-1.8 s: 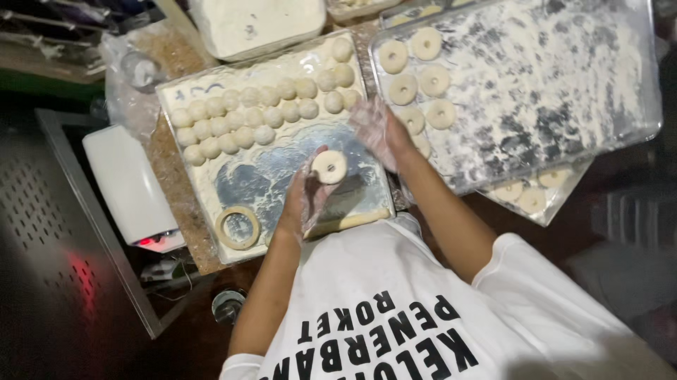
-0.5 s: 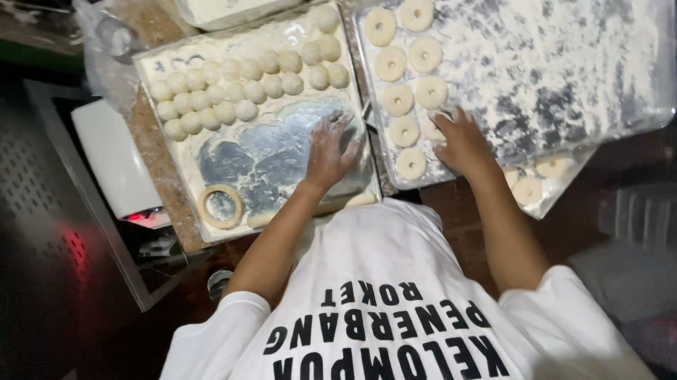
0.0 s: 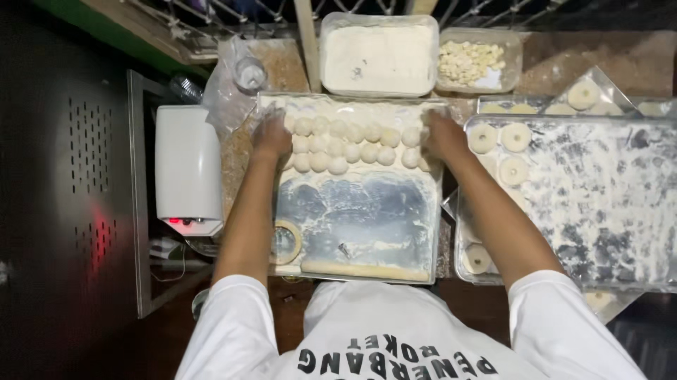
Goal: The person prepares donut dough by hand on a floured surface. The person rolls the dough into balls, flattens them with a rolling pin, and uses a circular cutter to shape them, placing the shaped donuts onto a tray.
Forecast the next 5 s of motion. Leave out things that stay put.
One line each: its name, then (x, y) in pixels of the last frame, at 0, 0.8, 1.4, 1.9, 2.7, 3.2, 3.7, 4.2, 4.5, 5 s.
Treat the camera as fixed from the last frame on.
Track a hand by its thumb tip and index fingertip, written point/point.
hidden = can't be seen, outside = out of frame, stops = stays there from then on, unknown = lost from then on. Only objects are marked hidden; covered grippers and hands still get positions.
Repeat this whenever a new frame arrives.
round dough piece: (286, 128) (278, 116) (372, 91) (370, 86) (366, 154) (364, 197) stops
round dough piece: (444, 118) (423, 105) (398, 88) (391, 76) (393, 155) (394, 199) stops
round dough piece: (303, 127) (303, 127) (303, 127) (303, 127) (303, 127) (290, 129) (329, 81) (362, 81) (380, 82) (406, 82)
left hand: (286, 127)/(284, 116) (283, 120)/(281, 112) (376, 89)/(371, 78) (372, 96)/(373, 84) (375, 207)/(380, 202) (296, 138)/(291, 119) (343, 87)/(337, 69) (393, 62)/(388, 46) (411, 64)/(412, 51) (406, 94)/(406, 84)
right hand: (425, 140)/(427, 120) (423, 123)/(433, 104) (401, 94)/(407, 85) (388, 93)/(393, 83) (381, 201)/(391, 186) (382, 214)/(393, 195) (383, 213)/(396, 204) (381, 214)/(392, 205) (382, 212)/(395, 205) (378, 212)/(391, 201)

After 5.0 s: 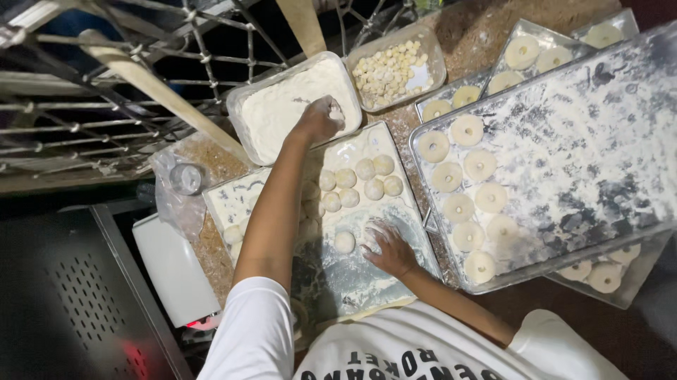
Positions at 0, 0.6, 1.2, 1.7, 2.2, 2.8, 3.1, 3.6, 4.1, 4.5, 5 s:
round dough piece: (344, 242) (336, 244) (335, 262) stops
round dough piece: (373, 234) (374, 224) (379, 231) (365, 248) (364, 245) (373, 248) (369, 249) (367, 254) stops
round dough piece: (335, 112) (308, 260) (281, 271) (286, 275) (286, 275) (290, 272) (306, 266) (303, 272) (308, 270) stops
wooden rolling pin: (376, 309) (376, 309) (376, 309) (376, 309) (376, 309) (376, 309) (376, 309) (376, 309) (365, 319) (331, 275) (325, 272)
left hand: (341, 122)/(337, 113) (329, 269)/(318, 246) (321, 283)/(303, 253) (338, 269)/(336, 246) (338, 270)/(336, 249) (298, 290)/(281, 259) (308, 279)/(307, 255) (311, 293)/(295, 260) (336, 327)/(325, 323) (299, 265)/(292, 263) (304, 261)/(286, 252)
right hand: (364, 247)/(371, 232) (356, 254)/(336, 247) (387, 247)/(370, 227) (373, 259)/(363, 242) (372, 250)/(365, 240) (381, 257)/(375, 242) (377, 258)/(369, 242) (377, 267)/(364, 239) (403, 317)/(408, 297) (365, 247)/(377, 243) (352, 250)/(367, 222)

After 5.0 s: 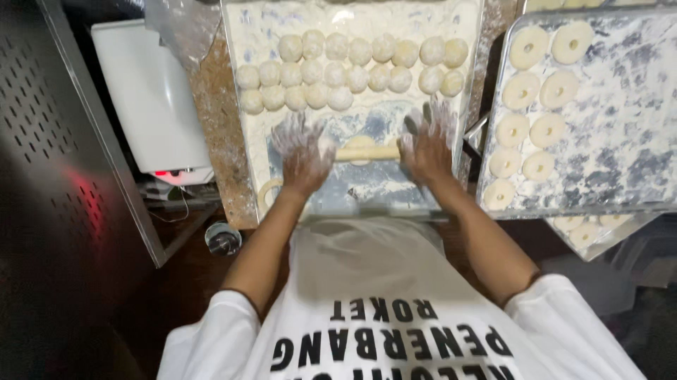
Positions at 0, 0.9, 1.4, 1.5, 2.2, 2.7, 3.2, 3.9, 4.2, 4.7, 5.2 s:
round dough piece: (360, 149) (360, 149) (360, 149) (360, 149) (362, 156) (360, 152) (359, 161) (358, 186) stops
round dough piece: (402, 154) (402, 154) (402, 154) (402, 154) (402, 154) (401, 158) (403, 155) (407, 169) stops
round dough piece: (324, 151) (324, 151) (324, 151) (325, 151) (327, 155) (315, 158) (309, 157) stops
wooden rolling pin: (366, 153) (367, 165) (373, 174) (377, 167) (364, 241) (364, 241) (364, 241) (364, 172) (363, 182) (364, 180) (376, 209)
circular ring cutter: (277, 198) (277, 198) (277, 198) (277, 198) (277, 198) (277, 198) (277, 198) (277, 198) (277, 198) (281, 190) (302, 142)
left hand: (342, 135)/(317, 120) (354, 163)/(323, 124) (360, 185)/(337, 146) (361, 152)/(331, 110) (322, 151)/(317, 141) (315, 153)/(302, 137) (355, 167)/(355, 144) (338, 180)/(320, 142) (341, 203)/(322, 163) (319, 203)/(280, 169) (328, 158)/(296, 126)
right hand: (391, 141)/(415, 116) (395, 149)/(408, 137) (399, 161)/(425, 143) (401, 136)/(430, 118) (362, 152)/(366, 137) (403, 152)/(405, 132) (413, 153)/(420, 143) (391, 176)/(416, 145) (388, 204)/(414, 173) (393, 202)/(412, 174) (396, 210)/(406, 192)

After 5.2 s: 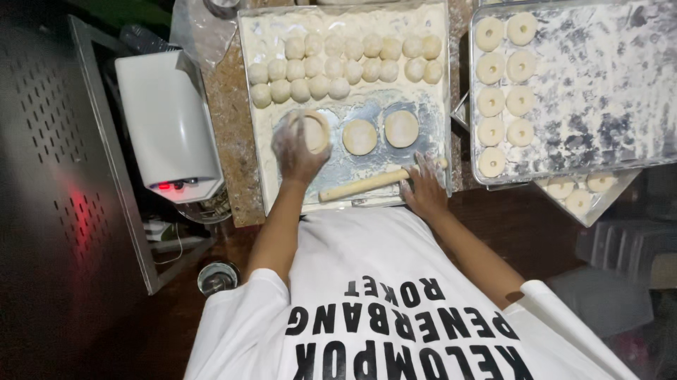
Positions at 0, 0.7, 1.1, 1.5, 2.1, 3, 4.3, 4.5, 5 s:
round dough piece: (360, 136) (360, 136) (360, 136) (360, 136) (360, 136) (374, 145) (346, 134) stops
round dough piece: (401, 128) (401, 128) (401, 128) (401, 128) (401, 128) (401, 128) (407, 121) (410, 120) (419, 144)
round dough piece: (313, 133) (307, 142) (302, 132) (297, 133) (293, 139) stops
circular ring cutter: (306, 133) (307, 145) (300, 137) (301, 138) (338, 143) (358, 149) (389, 126) (389, 127) (400, 147)
left hand: (330, 145)/(301, 113) (330, 152)/(295, 134) (328, 142)/(283, 127) (325, 144)/(284, 128) (363, 161)/(328, 127) (378, 171)/(359, 138) (405, 149)/(390, 108) (406, 146)/(386, 107) (410, 172)/(411, 131)
right hand: (399, 185)/(407, 167) (413, 197)/(421, 186) (411, 186)/(419, 177) (406, 186)/(413, 176) (403, 185)/(410, 171) (401, 187)/(409, 180) (401, 189)/(410, 172) (401, 193)/(411, 178) (396, 196)/(405, 180)

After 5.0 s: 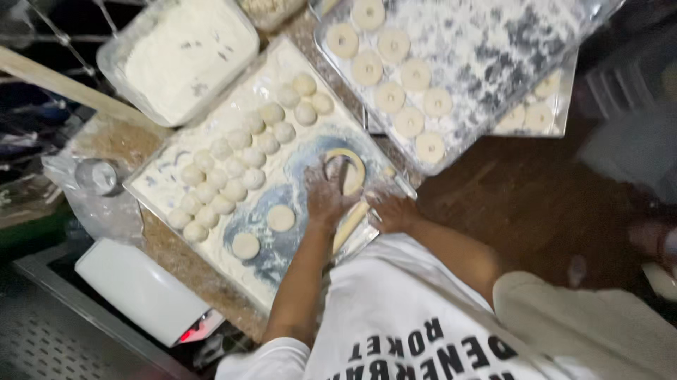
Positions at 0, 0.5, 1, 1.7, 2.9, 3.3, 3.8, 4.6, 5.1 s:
round dough piece: (280, 218) (280, 218) (280, 218) (280, 218) (280, 208) (311, 205) (297, 186) (298, 178) (298, 178)
round dough piece: (348, 177) (326, 154) (355, 169) (323, 147) stops
round dough piece: (245, 246) (245, 246) (245, 246) (245, 246) (245, 246) (245, 246) (245, 246) (272, 217) (271, 212)
wooden rolling pin: (360, 213) (360, 213) (360, 213) (360, 213) (360, 213) (360, 213) (360, 213) (352, 225) (350, 218)
circular ring cutter: (343, 172) (324, 156) (348, 162) (322, 150) (286, 197) (302, 203) (291, 194) (272, 223) (272, 267)
left hand: (364, 192)/(339, 158) (349, 169)/(310, 143) (373, 183)/(344, 149) (348, 157)/(314, 139) (318, 197)/(264, 191) (330, 208)/(299, 195) (323, 197)/(271, 189) (302, 219)/(253, 218) (298, 264)/(248, 261)
right hand: (369, 217)/(367, 198) (369, 213)/(372, 189) (363, 212)/(368, 187) (363, 212)/(370, 185) (366, 212)/(371, 191) (368, 217)/(373, 197) (364, 211)/(370, 190) (354, 241)/(349, 234) (333, 242)/(334, 244)

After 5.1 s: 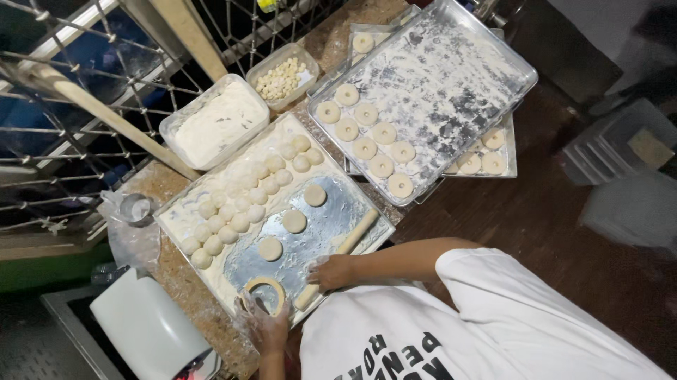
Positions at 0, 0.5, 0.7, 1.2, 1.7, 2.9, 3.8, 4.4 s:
small metal hole cutter: hidden (302, 263) (300, 262) (270, 252) (270, 253) (292, 223) (285, 225) (310, 199)
left hand: (288, 299)/(243, 292) (293, 268)/(295, 254) (296, 258)/(301, 252) (267, 250)/(273, 246) (271, 248)/(276, 245) (294, 221)/(298, 225) (282, 222)/(290, 220) (313, 196)/(318, 195)
right hand: (325, 286)/(325, 288) (299, 253)/(297, 253) (305, 258)/(306, 254) (325, 261)/(321, 258) (328, 254)/(324, 249) (373, 184)/(344, 194) (375, 166)/(332, 181) (351, 238)/(356, 230)

